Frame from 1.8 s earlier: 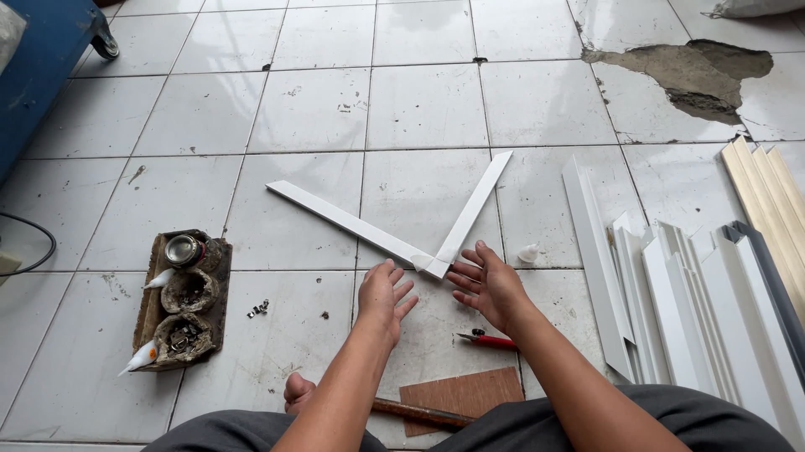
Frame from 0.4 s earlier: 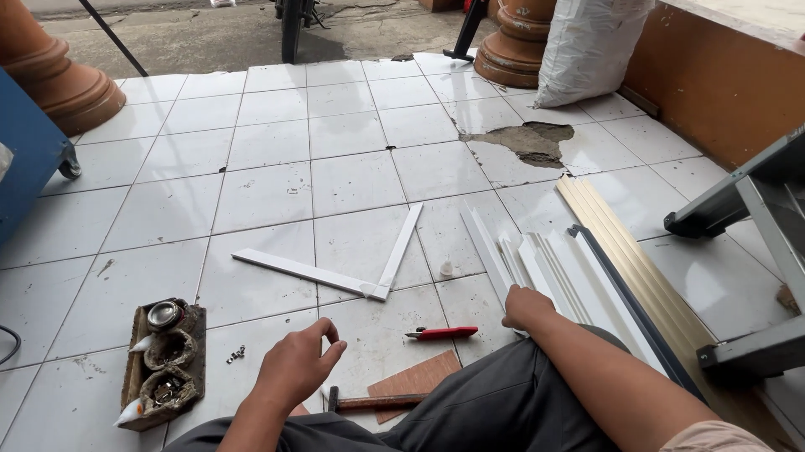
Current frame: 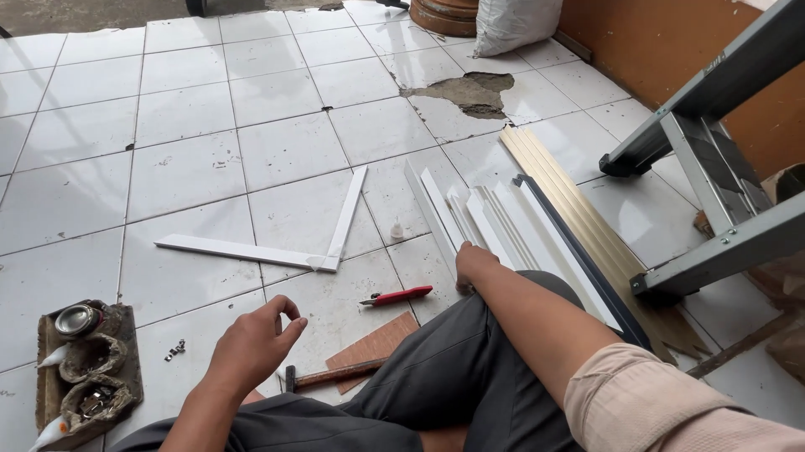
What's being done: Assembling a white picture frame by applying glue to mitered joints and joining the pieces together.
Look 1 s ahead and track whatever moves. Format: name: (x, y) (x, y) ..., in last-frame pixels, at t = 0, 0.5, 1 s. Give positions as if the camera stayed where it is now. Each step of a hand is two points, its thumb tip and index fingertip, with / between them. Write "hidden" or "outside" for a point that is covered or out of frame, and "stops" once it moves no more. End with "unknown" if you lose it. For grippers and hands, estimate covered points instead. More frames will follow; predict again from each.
long white mitered frame strip: (434, 229) (425, 199) (329, 225)
left hand: (302, 320)/(293, 326) (313, 280)/(312, 282) (303, 281)/(314, 259)
right hand: (462, 290)/(472, 259) (420, 243)/(420, 255) (353, 226)/(355, 231)

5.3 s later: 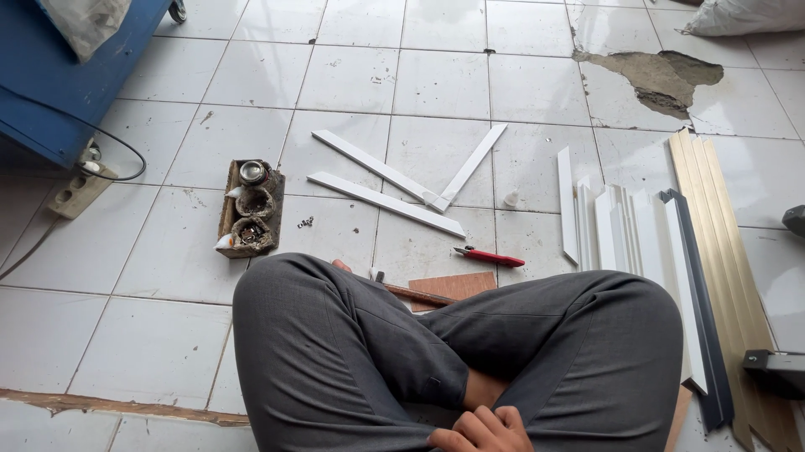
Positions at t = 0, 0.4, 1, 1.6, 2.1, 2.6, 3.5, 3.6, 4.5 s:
long white mitered frame strip: (385, 203) (385, 203) (401, 176) (396, 153) (400, 158) stops
right hand: (439, 436)/(435, 432) (468, 429)/(436, 401) (469, 214)/(480, 203) (469, 171)/(462, 184) (480, 162)/(455, 185) (482, 166)/(458, 186) (477, 165)/(454, 183) (478, 166)/(456, 184) (457, 185)/(455, 182)

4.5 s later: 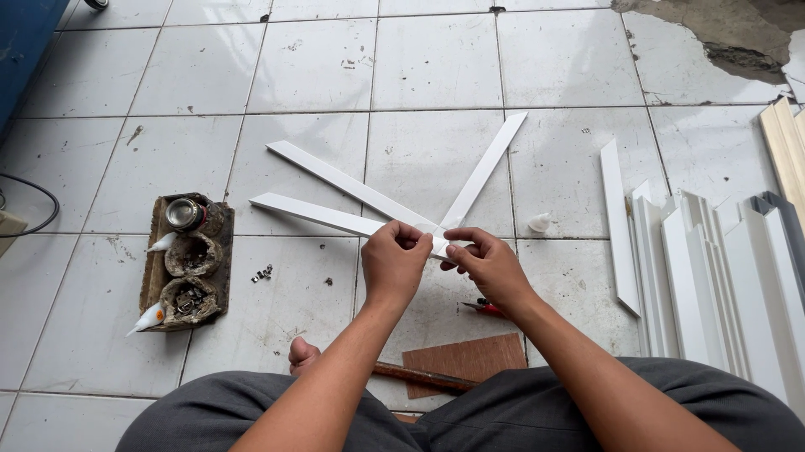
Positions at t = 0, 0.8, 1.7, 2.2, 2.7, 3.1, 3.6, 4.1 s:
short white mitered frame strip: (619, 226) (619, 226) (625, 208) (626, 216) (434, 180) (394, 166) (396, 141) (391, 131)
left hand: (423, 241)/(422, 245) (411, 230)/(405, 224) (420, 238)/(420, 238) (460, 248)/(461, 252) (454, 253)/(453, 236) (424, 220)/(423, 202) stops
right hand: (447, 249)/(446, 236) (471, 276)/(477, 272) (607, 226)/(628, 202) (620, 205)/(612, 218) (452, 220)/(453, 218) (447, 253)/(435, 237) (440, 261)/(442, 236) (444, 262)/(443, 233)

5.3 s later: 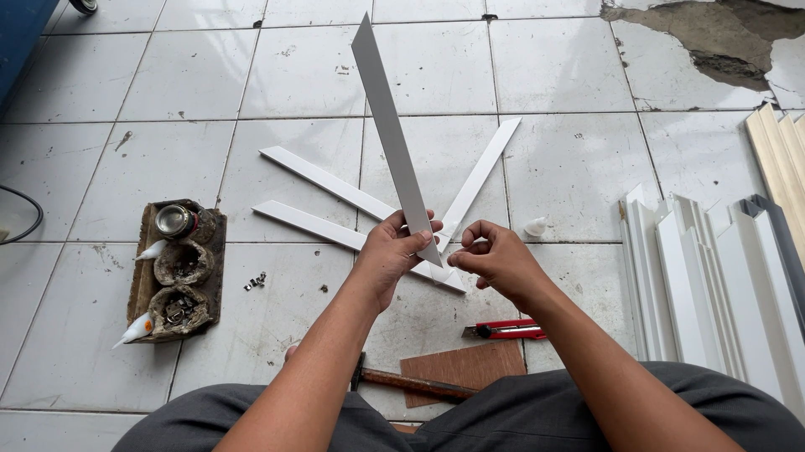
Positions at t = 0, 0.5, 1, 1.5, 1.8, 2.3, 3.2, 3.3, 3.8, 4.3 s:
short white mitered frame strip: (394, 141) (401, 148) (403, 143) (394, 145) (403, 149) (392, 159) (408, 191) (409, 190) (408, 193) (421, 201)
left hand: (427, 236)/(428, 213) (432, 236)/(432, 214) (431, 239)/(433, 216) (430, 237)/(430, 214) (433, 240)/(432, 216) (432, 246)/(425, 224) (436, 246)/(434, 240) (437, 243)/(436, 240) (430, 234)/(429, 233) (428, 230)/(437, 230)
right hand: (456, 264)/(463, 248) (453, 268)/(465, 249) (444, 273)/(445, 249) (457, 267)/(469, 251) (450, 261)/(450, 251) (456, 262)/(451, 249) (441, 252)/(451, 253) (444, 246)/(455, 254) (456, 240)/(454, 236) (451, 253)/(452, 251)

